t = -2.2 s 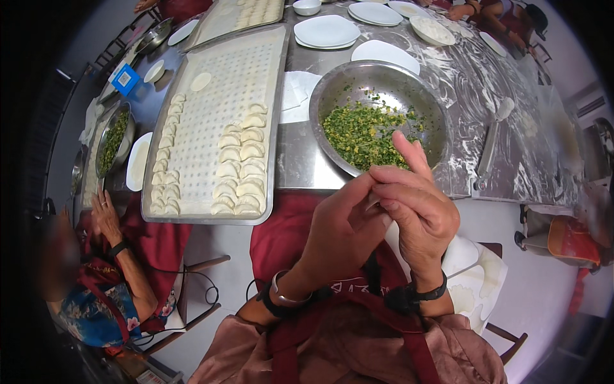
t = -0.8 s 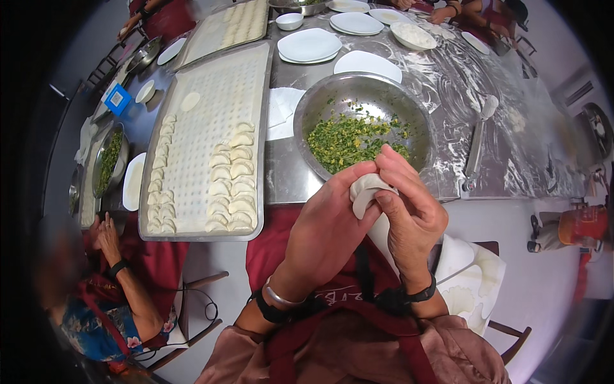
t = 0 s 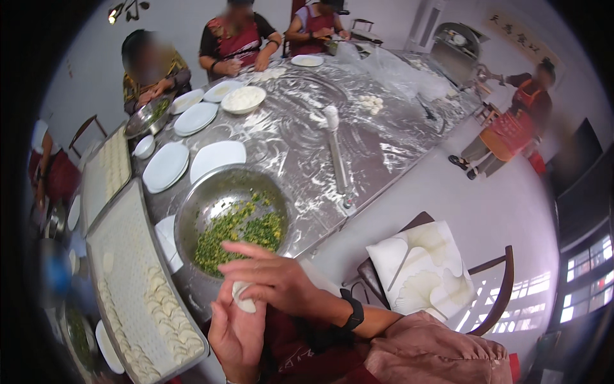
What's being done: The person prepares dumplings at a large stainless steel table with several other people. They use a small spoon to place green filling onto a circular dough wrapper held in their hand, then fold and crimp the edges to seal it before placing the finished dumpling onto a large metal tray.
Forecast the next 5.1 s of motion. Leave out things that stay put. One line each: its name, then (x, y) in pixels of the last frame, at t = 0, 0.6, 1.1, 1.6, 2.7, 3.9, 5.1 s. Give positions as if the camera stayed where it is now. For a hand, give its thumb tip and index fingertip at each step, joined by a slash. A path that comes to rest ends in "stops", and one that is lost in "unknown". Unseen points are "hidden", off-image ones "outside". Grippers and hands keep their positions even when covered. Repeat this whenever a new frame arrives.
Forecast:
white crescent dumpling: (244, 297) (220, 299) (224, 310) (220, 296) (234, 293) (259, 296) hidden
left hand: (208, 305)/(235, 270) (191, 305)/(217, 276) (197, 313)/(221, 288) (192, 307)/(221, 279) (203, 301)/(237, 276) (229, 301)/(255, 273) unknown
right hand: (242, 290)/(235, 283) (311, 204)/(303, 192) (310, 208)/(308, 199) (315, 207)/(312, 200) (314, 208)/(311, 200) stops

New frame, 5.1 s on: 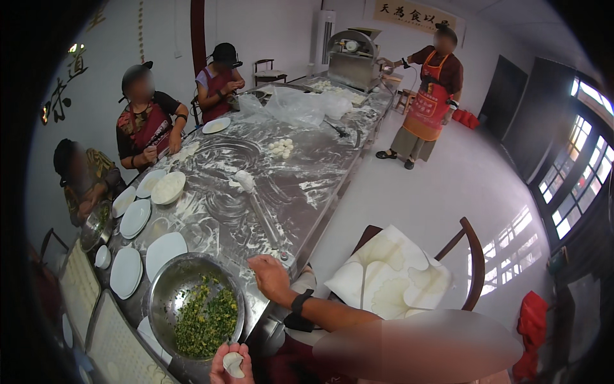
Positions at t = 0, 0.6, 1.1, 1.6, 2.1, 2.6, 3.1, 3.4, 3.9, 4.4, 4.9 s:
white crescent dumpling: hidden hidden (229, 363) (217, 344) (243, 340) (241, 348) (244, 352) (247, 352) (255, 362) (261, 368) (243, 358)
right hand: (258, 271)/(251, 263) (258, 271)/(250, 263) (256, 271)/(248, 263) (251, 288)/(241, 279) (253, 339)/(239, 314) (247, 341)/(238, 332) (249, 341)/(242, 334) (248, 342)/(238, 337) (254, 357)/(244, 351) (261, 368)/(252, 363) (247, 361)/(238, 356)

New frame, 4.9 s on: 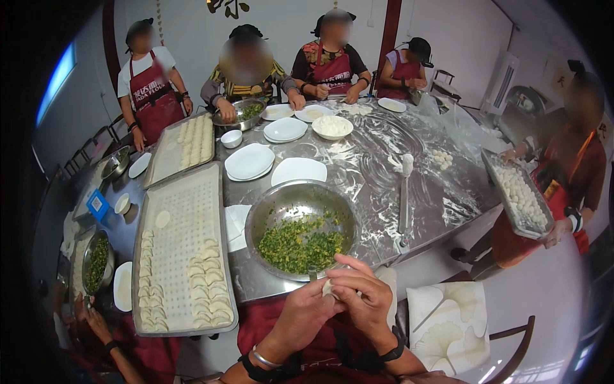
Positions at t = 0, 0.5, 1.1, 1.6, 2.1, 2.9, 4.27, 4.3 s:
white crescent dumpling: (329, 290) (333, 297) (336, 312) (342, 315) (344, 314) hidden hidden hidden
left hand: (332, 295)/(346, 278) (334, 298)/(343, 285) (325, 307)/(333, 294) (327, 307)/(334, 298) (329, 310)/(337, 295) (328, 309)/(335, 298) (328, 290)/(343, 273) (328, 288)/(342, 271)
right hand: (329, 295)/(327, 286) (332, 289)/(330, 281) (323, 297)/(319, 290) (323, 300)/(319, 292) (325, 300)/(321, 290) (325, 304)/(321, 290) (332, 296)/(329, 268) (331, 295)/(329, 266)

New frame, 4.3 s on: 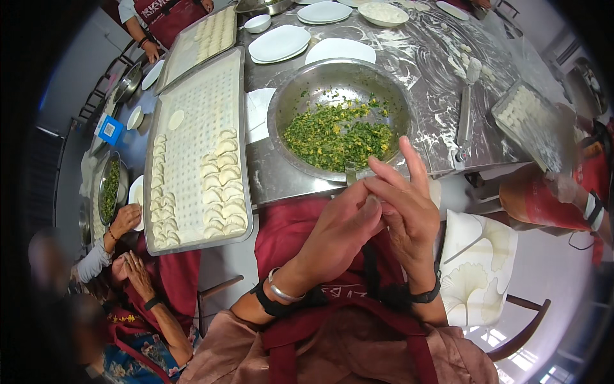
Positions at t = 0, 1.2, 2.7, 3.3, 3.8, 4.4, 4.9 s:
left hand: (375, 202)/(393, 178) (210, 139)/(214, 130) (190, 139)/(188, 122) (302, 191)/(300, 187) (305, 176)/(295, 174) (311, 181)/(297, 174) (313, 179)/(301, 174)
right hand: (373, 209)/(377, 168) (439, 157)/(442, 145) (415, 159)/(413, 140) (419, 149)/(418, 131) stops

